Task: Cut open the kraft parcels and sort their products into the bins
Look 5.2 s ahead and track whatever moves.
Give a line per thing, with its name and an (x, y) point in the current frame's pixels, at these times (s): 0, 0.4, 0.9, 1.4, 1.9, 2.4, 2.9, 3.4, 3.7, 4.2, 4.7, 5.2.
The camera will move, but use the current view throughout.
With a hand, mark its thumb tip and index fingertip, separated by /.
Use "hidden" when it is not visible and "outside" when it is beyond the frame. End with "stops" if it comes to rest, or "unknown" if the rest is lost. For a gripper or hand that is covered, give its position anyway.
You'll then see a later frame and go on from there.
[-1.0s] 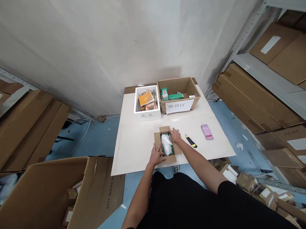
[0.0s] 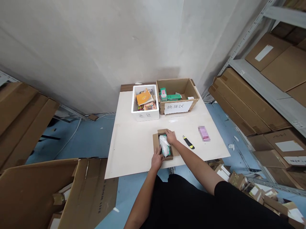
kraft parcel box with white padding: (164, 144) (165, 143) (165, 143) (164, 143) (165, 143) (166, 143) (163, 145) (152, 140) (140, 141) (136, 141) stops
small green and white product box: (168, 148) (168, 148) (168, 148) (169, 149) (168, 140) (170, 139) (167, 137) (157, 131) (165, 131) (168, 138) stops
left hand: (163, 160)/(164, 160) (163, 160)/(164, 160) (163, 158)/(164, 159) (163, 158)/(165, 159) (163, 158)/(165, 158) (164, 158)/(166, 159) (163, 158)/(165, 159) (152, 153)/(154, 153) (138, 155)/(140, 155) (152, 146)/(153, 140) (161, 138)/(164, 133) (164, 143)/(164, 133)
right hand: (168, 137)/(164, 130) (166, 141)/(164, 134) (167, 141)/(165, 135) (164, 142)/(162, 134) (163, 137)/(165, 136) (164, 138)/(165, 136) (165, 140)/(164, 136) (157, 132)/(155, 128) (166, 130)/(165, 126) (167, 140)/(166, 136) (172, 138)/(168, 135) (176, 134)/(178, 128)

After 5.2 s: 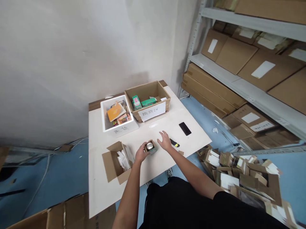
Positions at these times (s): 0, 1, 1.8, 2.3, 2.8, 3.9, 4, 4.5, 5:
mint green tumbler with silver lid: (150, 146) (149, 148) (151, 148) (151, 146) (144, 131) (143, 122) (142, 121) (144, 117) (142, 123)
left hand: (149, 153)/(147, 143) (149, 151)/(146, 146) (151, 154)/(149, 145) (150, 153)/(151, 144) (149, 146)/(140, 132) (143, 118)/(122, 102) (142, 116)/(123, 101) (146, 116)/(128, 99) (141, 119)/(124, 105)
right hand: (158, 139)/(159, 133) (184, 131)/(188, 126) (151, 151)/(152, 147) (150, 149)/(152, 143) (142, 130)/(141, 118) (142, 135)/(152, 107) (144, 134)/(151, 108) (144, 134)/(157, 107) (142, 137)/(152, 112)

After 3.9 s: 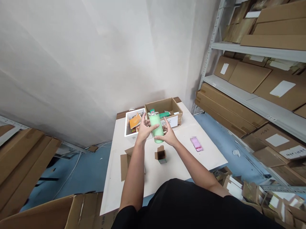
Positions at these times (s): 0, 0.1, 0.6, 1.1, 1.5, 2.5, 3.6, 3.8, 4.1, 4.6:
small green and white product box: (161, 155) (161, 155) (161, 155) (161, 155) (161, 155) (161, 155) (161, 156) (162, 154) (160, 135) (156, 109)
mint green tumbler with silver lid: (156, 128) (156, 127) (157, 124) (156, 129) (155, 142) (161, 154) hidden hidden hidden hidden
left hand: (157, 125)/(143, 112) (156, 123)/(144, 111) (159, 123)/(148, 110) (155, 125)/(144, 114) (155, 139)/(149, 128) (156, 153)/(158, 151) (160, 160)/(160, 154) (160, 157)/(158, 151) (158, 138)/(155, 133) (154, 106)/(148, 100)
right hand: (155, 138)/(165, 117) (156, 137)/(164, 118) (156, 137)/(169, 117) (154, 141)/(164, 121) (162, 150)/(165, 142) (166, 153)/(167, 155) (163, 159)/(163, 155) (161, 155)/(162, 152) (160, 137)/(161, 133) (160, 106)/(160, 100)

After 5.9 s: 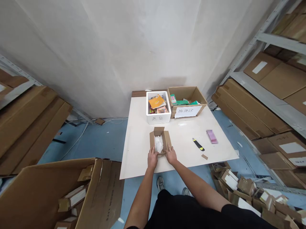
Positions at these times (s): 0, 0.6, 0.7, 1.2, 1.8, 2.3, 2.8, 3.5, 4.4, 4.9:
kraft parcel box with white padding: (160, 141) (251, 155) (279, 174) (297, 204) hidden hidden hidden hidden hidden hidden
left hand: (158, 155)/(160, 154) (235, 164)/(237, 165) (257, 178)/(262, 179) (280, 190)/(293, 189) (187, 150)/(190, 141) (96, 182)/(90, 172) outside outside (102, 189)/(97, 190) (108, 186)/(103, 188)
right hand: (167, 155)/(164, 152) (247, 176)/(244, 171) (271, 195)/(269, 188) outside (201, 148)/(202, 140) (112, 166)/(106, 158) (66, 203)/(51, 199) (49, 225)/(35, 225) (101, 182)/(96, 180) (107, 180)/(103, 179)

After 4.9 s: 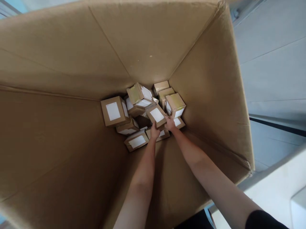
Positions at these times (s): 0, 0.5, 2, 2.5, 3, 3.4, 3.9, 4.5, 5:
taped kraft parcel with white label: (157, 116) (152, 125) outside outside outside outside outside outside outside
left hand: (160, 130)/(155, 121) (148, 142)/(146, 130) outside outside outside outside outside outside outside
right hand: (166, 124)/(164, 115) (161, 138)/(159, 129) outside outside outside outside outside outside outside

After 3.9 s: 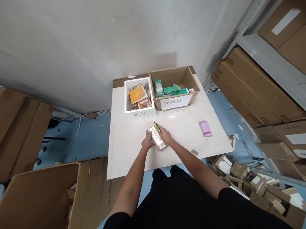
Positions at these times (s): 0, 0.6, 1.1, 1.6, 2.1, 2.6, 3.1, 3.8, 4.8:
black and yellow utility knife: (158, 128) (163, 143) (172, 140) (174, 133) (172, 137) (172, 139) (170, 138) (174, 136) (176, 135)
left hand: (156, 145)/(152, 131) (157, 145)/(153, 132) (157, 145)/(153, 131) (156, 144)/(156, 136) (157, 143)/(156, 136) (156, 143)/(157, 137) (151, 139)/(152, 132) (159, 146)/(163, 135) (162, 142)/(160, 135)
right hand: (160, 132)/(159, 125) (163, 152)/(161, 142) (167, 144)/(174, 136) (173, 130)/(173, 132) (169, 133)/(172, 139) (170, 137)/(173, 143) (165, 139)/(169, 140) (168, 141)/(175, 139) (174, 133)/(175, 140)

